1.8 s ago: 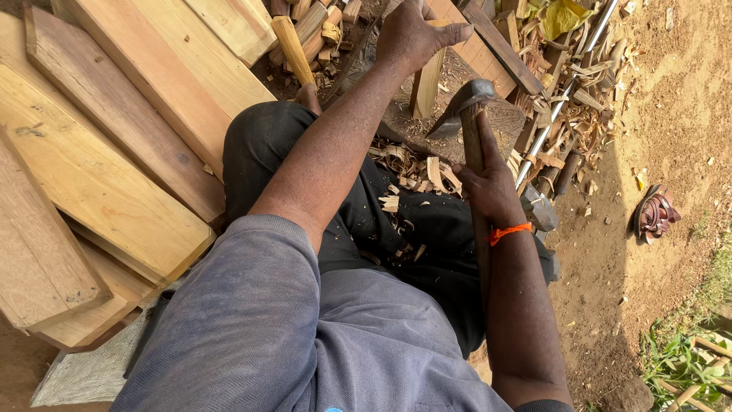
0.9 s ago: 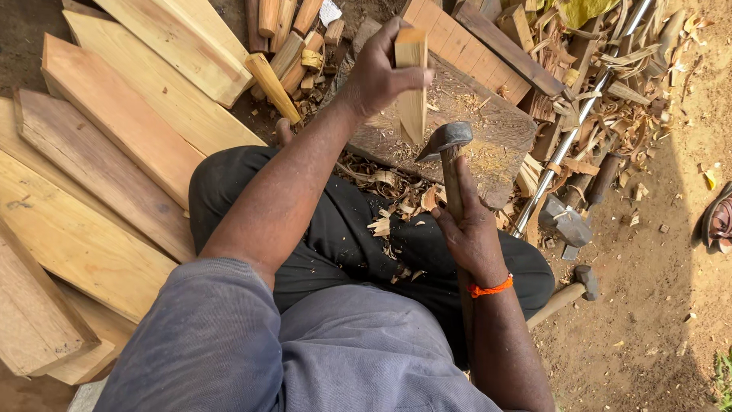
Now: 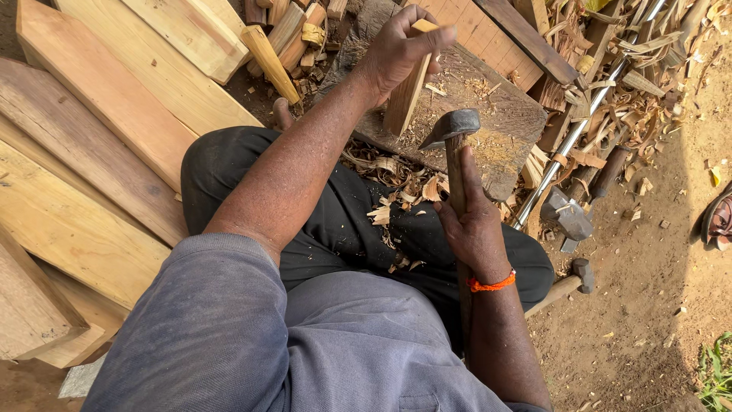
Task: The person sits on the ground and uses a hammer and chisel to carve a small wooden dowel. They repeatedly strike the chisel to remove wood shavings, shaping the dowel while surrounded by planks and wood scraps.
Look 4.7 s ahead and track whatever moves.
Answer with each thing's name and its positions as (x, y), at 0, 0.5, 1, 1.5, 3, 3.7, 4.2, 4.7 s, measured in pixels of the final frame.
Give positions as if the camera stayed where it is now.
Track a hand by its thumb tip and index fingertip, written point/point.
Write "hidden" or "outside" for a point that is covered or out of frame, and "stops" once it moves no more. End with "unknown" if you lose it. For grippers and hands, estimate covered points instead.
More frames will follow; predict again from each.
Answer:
small wooden block (dowel blank): (409, 85) (415, 99) (414, 99) (413, 105) (412, 103) (407, 87) (406, 85) (411, 92)
hammer-like steel adze with wooden handle: (457, 177) (552, 180) (569, 179) (625, 181) (636, 198) (441, 149) (428, 151) (429, 161)
left hand: (445, 38)/(437, 38) (436, 51)/(427, 63) (439, 49)/(427, 62) (437, 55)/(424, 68) (430, 51)/(416, 65) (421, 41)/(408, 56) stops
right hand: (436, 207)/(469, 149) (499, 220)/(585, 154) (513, 223)/(615, 157) (526, 217)/(649, 148) (530, 208)/(634, 138) (428, 183)/(443, 99) (417, 184)/(439, 108) (425, 194)/(440, 122)

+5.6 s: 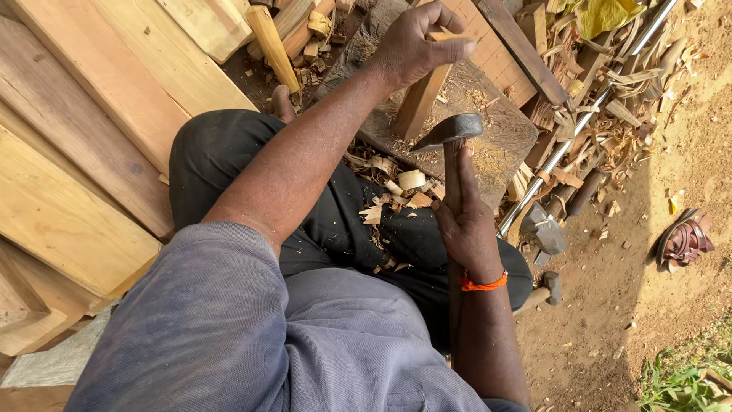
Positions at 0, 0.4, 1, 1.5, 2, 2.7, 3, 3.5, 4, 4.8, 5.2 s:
small wooden block (dowel blank): (423, 92) (430, 96) (434, 108) (430, 105) (427, 102) (426, 101) (431, 101) (427, 101) (432, 98) (431, 105) (436, 97)
hammer-like steel adze with wooden handle: (453, 180) (457, 179) (538, 173) (528, 165) (488, 164) (479, 164) (566, 190) (522, 187) (482, 192) (574, 206) (476, 168)
left hand: (466, 51)/(455, 39) (455, 33)/(457, 61) (459, 61)/(453, 76) (457, 60)/(452, 75) (452, 56)/(446, 72) (455, 61)/(445, 74) (454, 61)/(445, 74) (444, 48)/(440, 65) (470, 51)/(442, 56) (461, 66)/(447, 77) (455, 46)/(455, 68)
right hand: (438, 208)/(467, 153) (436, 205)/(470, 148) (508, 202)/(598, 136) (485, 195)/(556, 116) (463, 189)/(506, 98) (462, 199)/(515, 137) (481, 208)/(545, 140) (484, 205)/(558, 130) (463, 213)/(501, 161) (524, 232)/(626, 169) (452, 189)/(494, 127)

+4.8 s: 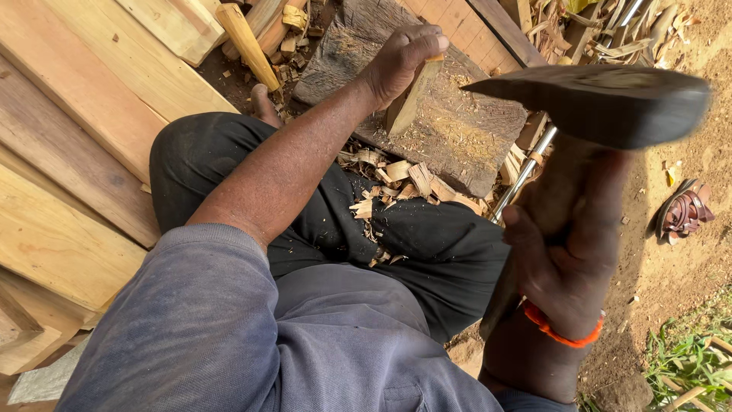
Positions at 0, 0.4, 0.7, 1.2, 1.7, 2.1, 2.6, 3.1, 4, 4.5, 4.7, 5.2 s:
hammer-like steel adze with wooden handle: (557, 189) (459, 156) (581, 168) (565, 169) (622, 172) (495, 147) (493, 153) (455, 162) (674, 226) (637, 207) (486, 161) (479, 170)
left hand: (442, 52)/(429, 65) (434, 31)/(436, 55) (439, 49)/(434, 66) (436, 44)/(431, 61) (433, 44)/(427, 63) (431, 37)/(424, 59) (434, 39)/(429, 61) (427, 23)/(432, 47) (439, 46)/(435, 61) (443, 46)/(431, 62) stops
right hand: (509, 219)/(608, 148) (437, 179)/(474, 113) (525, 207)/(653, 134) (517, 212)/(616, 153) (545, 215)/(656, 163) (467, 176)/(543, 91) (465, 180)/(527, 106) (441, 178)/(475, 114) (535, 214)/(618, 174) (552, 222)/(663, 170) (462, 180)/(497, 111) (454, 205)/(477, 144)

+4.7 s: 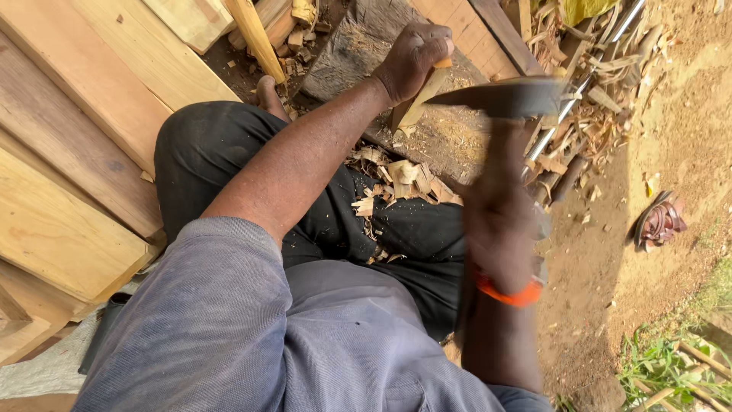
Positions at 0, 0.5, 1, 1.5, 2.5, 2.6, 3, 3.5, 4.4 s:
small wooden block (dowel blank): (421, 95) (418, 95) (418, 83) (429, 81) (433, 102) stops
hammer-like steel adze with wooden handle: (498, 166) (490, 175) (449, 161) (466, 182) (498, 163) (483, 161) (514, 160) (506, 160) (595, 182)
left hand: (453, 52)/(436, 69) (448, 52)/(435, 68) (445, 35)/(432, 55) (448, 34)/(459, 32) (468, 56)/(452, 68) (468, 55)/(452, 68) (466, 61)/(452, 70) (463, 61)/(448, 70) (458, 64)/(443, 73)
right hand: (471, 183)/(513, 118) (460, 208)/(493, 149) (432, 188)/(464, 119) (446, 203)/(483, 152) (474, 192)/(535, 122) (462, 183)/(513, 108) (469, 193)/(532, 110) (466, 194)/(521, 122) (525, 206)/(640, 154)

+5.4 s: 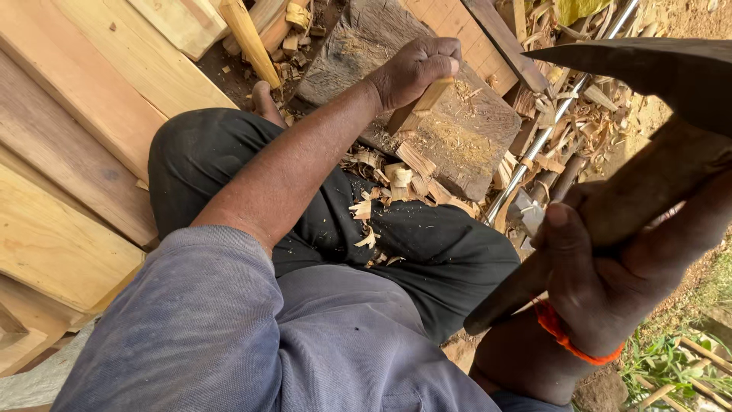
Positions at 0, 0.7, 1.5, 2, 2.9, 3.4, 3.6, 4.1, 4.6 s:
small wooden block (dowel blank): (421, 104) (416, 97) (416, 96) (417, 91) (423, 83) (421, 91) (422, 94) (420, 102) (420, 96)
hammer-like steel adze with wooden handle: (635, 192) (457, 161) (512, 171) (481, 170) (474, 180) (507, 182) (525, 183) (533, 176) (479, 164)
left hand: (452, 59)/(438, 71) (451, 52)/(437, 63) (443, 51)/(428, 60) (442, 43)/(428, 54) (453, 39)/(448, 38) (447, 38)/(450, 59) (448, 54)/(449, 67) (451, 64)/(448, 73) (450, 64)/(446, 73)
right hand: (546, 215)/(701, 159) (450, 183)/(501, 111) (472, 191)/(546, 124) (454, 192)/(502, 126) (449, 202)/(494, 148) (477, 209)/(536, 147) (484, 201)/(560, 134) (490, 200)/(571, 128) (454, 182)/(506, 107)

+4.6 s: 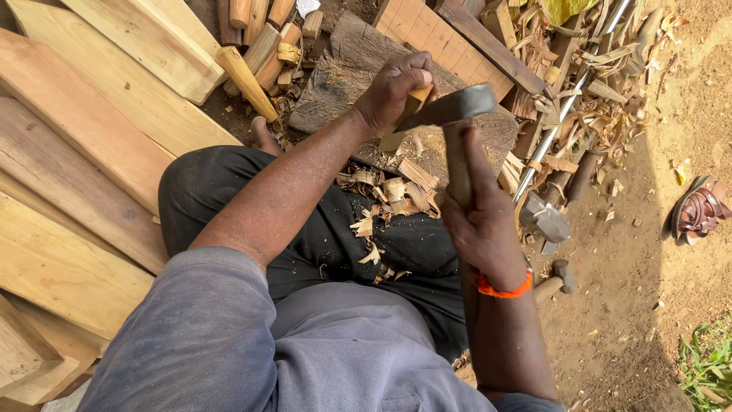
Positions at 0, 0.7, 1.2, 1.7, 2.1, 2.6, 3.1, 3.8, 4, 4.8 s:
small wooden block (dowel blank): (406, 116) (403, 110) (398, 105) (399, 107) (400, 105) (402, 111) (403, 119) (399, 103) (397, 101) (404, 106)
hammer-like steel adze with wooden handle: (460, 172) (515, 177) (497, 174) (478, 177) (439, 190) (551, 188) (606, 185) (451, 160) (535, 163) (433, 171)
left hand: (429, 84)/(428, 93) (422, 73)/(422, 83) (415, 64)/(418, 75) (413, 62)/(419, 75) (426, 60)/(425, 67) (416, 67)/(421, 80) (418, 73)/(419, 88) (416, 60)/(415, 77) (414, 61)/(415, 75) (418, 52)/(423, 69)
right hand: (441, 191)/(475, 116) (482, 218)/(547, 147) (469, 216)/(522, 150) (460, 214)/(502, 153) (425, 216)/(451, 159) (502, 224)/(607, 153) (537, 219)/(666, 150) (428, 180)/(461, 95) (488, 215)/(564, 137) (426, 193)/(444, 121)

